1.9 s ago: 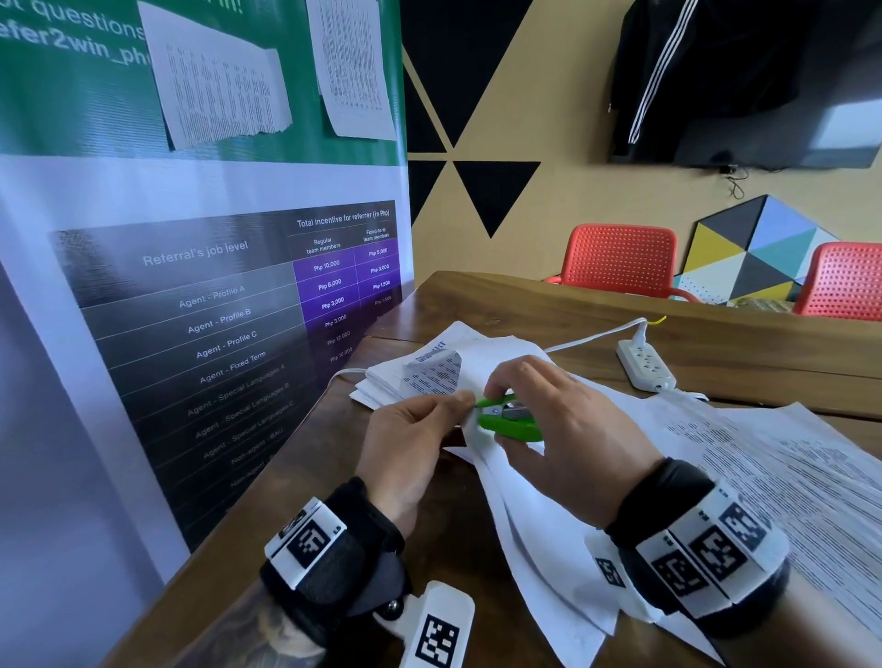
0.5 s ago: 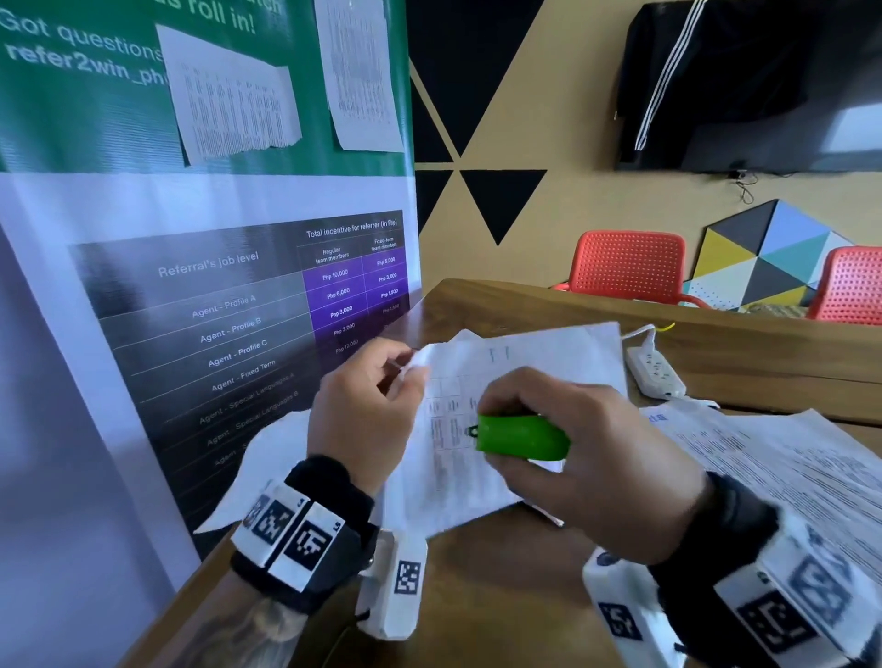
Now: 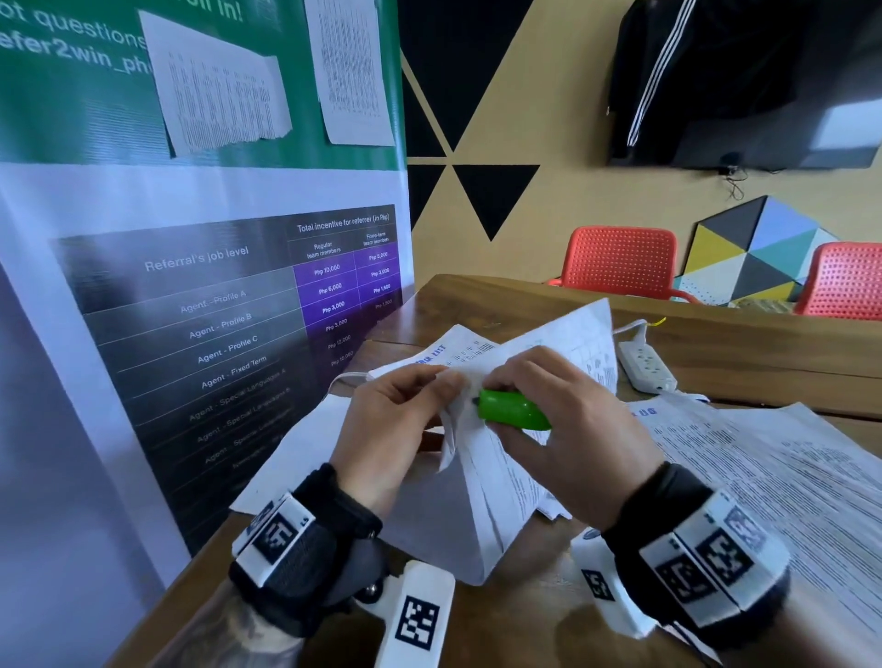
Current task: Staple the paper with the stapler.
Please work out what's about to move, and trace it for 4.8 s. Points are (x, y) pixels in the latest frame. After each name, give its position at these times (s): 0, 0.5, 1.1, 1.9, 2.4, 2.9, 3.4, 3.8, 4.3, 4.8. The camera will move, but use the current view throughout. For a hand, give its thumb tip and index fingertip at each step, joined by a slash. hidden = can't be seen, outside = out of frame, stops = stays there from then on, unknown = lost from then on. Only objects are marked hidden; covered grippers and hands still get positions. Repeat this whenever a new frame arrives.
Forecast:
green stapler: (513, 410) (510, 415) (522, 396) (533, 423) (542, 415) (558, 409) (689, 368) (731, 385) (742, 410) (749, 419)
set of printed sheets: (475, 475) (476, 482) (479, 480) (484, 496) (497, 497) (514, 490) (578, 470) (605, 495) (618, 507) (616, 503)
left hand: (453, 377)/(464, 380) (463, 379)/(479, 381) (460, 376)/(477, 377) (483, 397)/(503, 403) (498, 410)/(513, 396) (504, 424)/(519, 412) (607, 381)/(620, 353) (663, 390)/(666, 394) (648, 411)/(661, 420) (650, 419)/(679, 429)
right hand: (494, 426)/(486, 395) (492, 426)/(478, 387) (485, 407)/(490, 389) (493, 425)/(504, 431) (508, 411)/(512, 419) (516, 413)/(523, 403) (625, 380)/(631, 366) (664, 397)/(679, 390) (671, 415)/(692, 415) (669, 421)/(695, 427)

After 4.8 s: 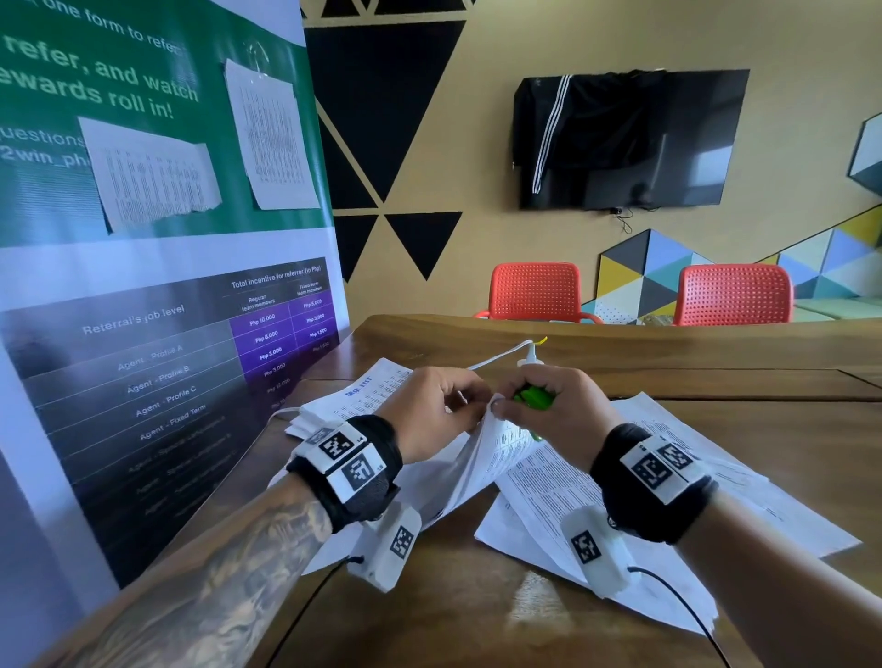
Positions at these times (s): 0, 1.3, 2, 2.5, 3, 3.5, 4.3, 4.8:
green stapler: (535, 397) (547, 423) (549, 432) (551, 430) (558, 466) (553, 466) (552, 457) (548, 455)
set of printed sheets: (462, 466) (458, 493) (463, 502) (466, 508) (472, 508) (483, 517) (479, 519) (474, 516)
left hand: (484, 407)/(496, 410) (478, 425)/(487, 430) (497, 421)/(503, 431) (500, 432)/(496, 440) (509, 430)/(503, 433) (499, 423)/(504, 412) (498, 427)/(499, 428) (502, 415)/(494, 426)
right hand: (492, 405)/(504, 406) (515, 427)/(517, 431) (507, 438)/(530, 448) (508, 430)/(533, 442) (524, 424)/(531, 441) (516, 423)/(522, 437) (511, 424)/(512, 435) (515, 412)/(517, 430)

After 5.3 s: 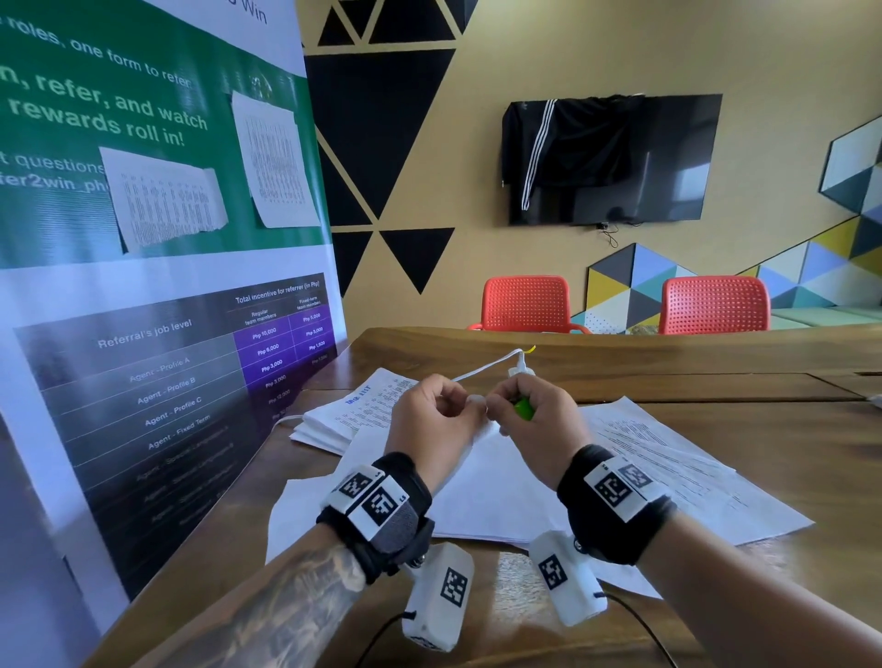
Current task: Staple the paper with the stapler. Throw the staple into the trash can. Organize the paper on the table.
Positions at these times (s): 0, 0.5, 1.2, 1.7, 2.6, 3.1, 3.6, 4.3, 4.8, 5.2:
green stapler: (524, 410) (526, 433) (525, 422) (562, 479) (603, 513) (629, 533) stops
set of printed sheets: (471, 493) (469, 493) (470, 498) (469, 493) (375, 504) (375, 504) (375, 504) (375, 504) (375, 504) (454, 487)
small metal staple: hidden (490, 408) (478, 413) (469, 417) (380, 481) hidden hidden hidden hidden hidden
left hand: (483, 399)/(474, 407) (477, 403)/(483, 410) (483, 419)/(475, 427) (464, 416)/(464, 423) (378, 484)/(375, 487) (100, 578)/(95, 588) outside (62, 497)/(56, 517) (425, 494)/(409, 481) (435, 519)/(407, 467)
right hand: (492, 400)/(497, 411) (501, 406)/(500, 417) (486, 417)/(499, 421) (520, 440)/(529, 447) (381, 476)/(383, 481) (255, 580)/(270, 547) (371, 570)/(383, 533) (452, 505)/(454, 481) (592, 504)/(609, 503) (541, 477)/(557, 467)

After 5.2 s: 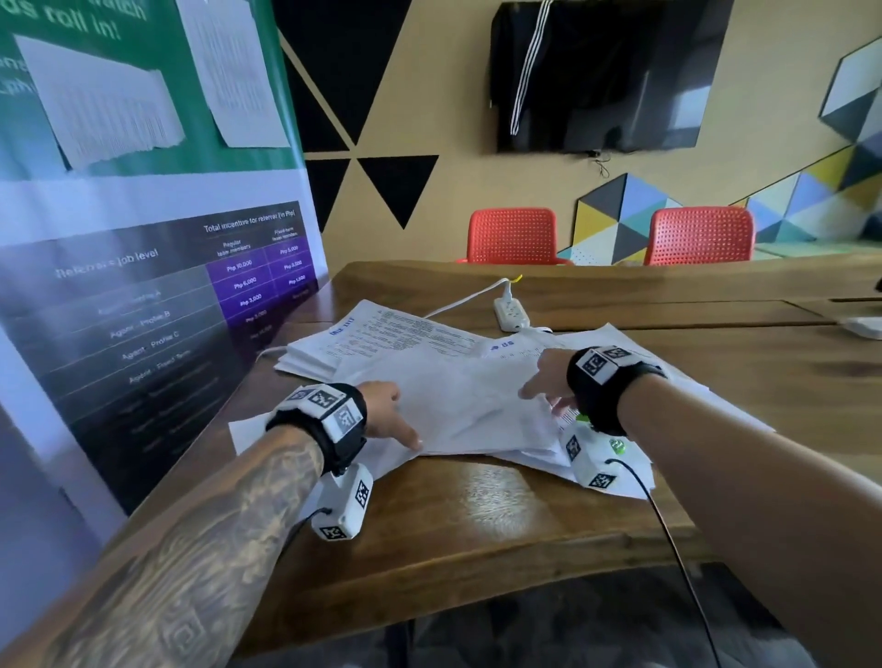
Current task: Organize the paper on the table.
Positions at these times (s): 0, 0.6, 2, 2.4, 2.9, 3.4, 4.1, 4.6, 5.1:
set of printed sheets: (441, 406) (442, 408) (380, 287) (392, 322) (378, 294) (309, 267) (363, 307) (378, 281) (388, 284)
left hand: (422, 437)/(394, 391) (432, 450)/(412, 397) (319, 287)/(318, 282) (339, 323)/(330, 323) (343, 300)/(342, 314) (320, 311)/(325, 323) (321, 293)/(318, 282) (337, 308)/(331, 298) (383, 387)/(385, 360)
right hand: (525, 397)/(541, 387) (514, 379)/(522, 376) (458, 304)/(461, 290) (449, 348)/(448, 320) (455, 301)/(459, 283) (446, 328)/(470, 317) (442, 289)/(441, 265) (450, 296)/(451, 266) (463, 313)/(460, 295)

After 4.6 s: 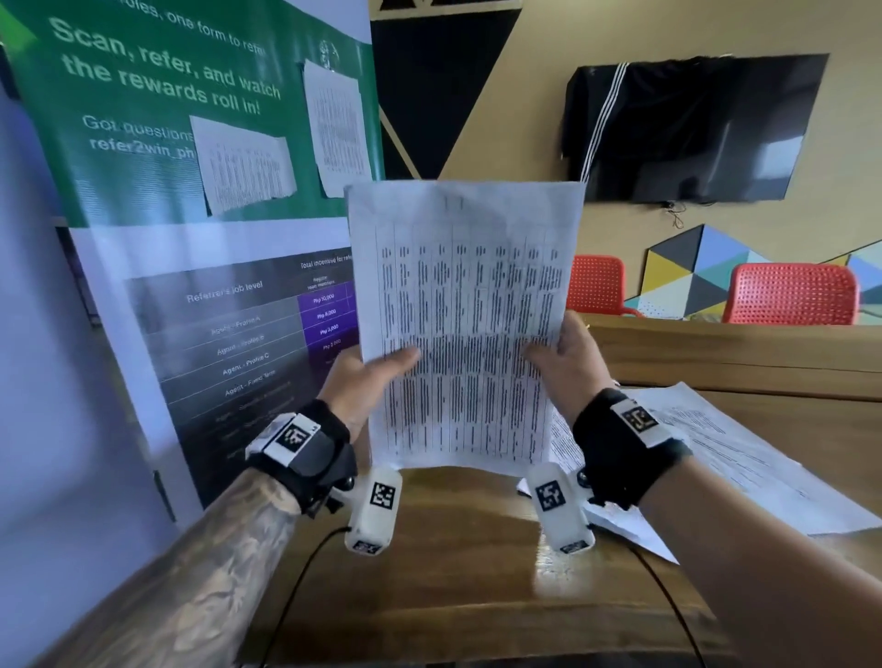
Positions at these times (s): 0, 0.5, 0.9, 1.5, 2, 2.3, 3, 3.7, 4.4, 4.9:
green stapler: (684, 500) (684, 500) (684, 500) (503, 384) (457, 384) (461, 380) (465, 379) (551, 364) (697, 399) (692, 389)
set of printed sheets: (462, 328) (485, 332) (448, 348) (417, 293) (403, 290) (415, 293) (426, 316) (487, 328) (438, 359) (438, 359)
set of printed sheets with blue heading: (614, 430) (614, 430) (614, 430) (614, 430) (614, 430) (614, 430) (614, 430) (614, 430) (614, 430) (626, 451)
left hand: (423, 349)/(417, 339) (456, 425)/(459, 400) (446, 408)/(442, 388) (438, 355)/(430, 359) (437, 361)/(430, 359) (449, 367)/(445, 359) (450, 357)/(449, 355) (470, 350)/(454, 359) (533, 418)/(524, 432) (543, 423)/(537, 432)
right hand: (525, 345)/(528, 317) (535, 362)/(533, 344) (607, 462)/(636, 452) (505, 381)/(502, 387) (463, 386)/(453, 406) (462, 382)/(456, 401) (461, 387)/(460, 402) (530, 373)/(544, 374) (678, 423)/(700, 412) (681, 428)/(686, 415)

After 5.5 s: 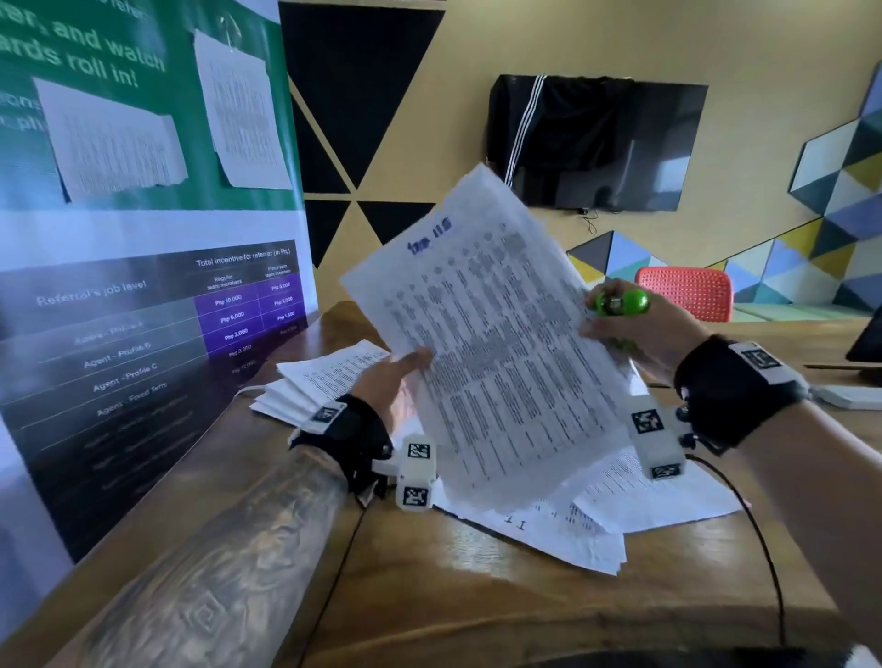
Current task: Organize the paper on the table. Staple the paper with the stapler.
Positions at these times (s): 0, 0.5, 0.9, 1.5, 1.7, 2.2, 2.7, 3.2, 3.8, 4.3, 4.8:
green stapler: (622, 303) (575, 315) (464, 437) (457, 377) (487, 416) (462, 381) (456, 347) (415, 370) (358, 402) (365, 393) (365, 385)
set of printed sheets with blue heading: (496, 351) (405, 423) (385, 455) (380, 419) (369, 402) (365, 357) (350, 297) (371, 403) (369, 385) (374, 386) (367, 368)
left hand: (434, 350)/(429, 353) (326, 402)/(361, 378) (317, 414)/(325, 461) (346, 378)/(347, 372) (314, 356)/(327, 341) (350, 333)/(365, 350) (348, 289)/(342, 285) (341, 428)/(339, 427) (335, 397)/(332, 404) (335, 404)/(341, 401) (333, 391)/(339, 392)
right hand: (583, 332)/(586, 307) (537, 330)/(546, 317) (433, 423)/(437, 424) (425, 391)/(448, 390) (448, 393)/(464, 398) (433, 372)/(453, 367) (429, 316)/(438, 331) (389, 382)/(395, 366) (337, 376)/(350, 390) (353, 408)/(354, 393) (350, 394)/(347, 379)

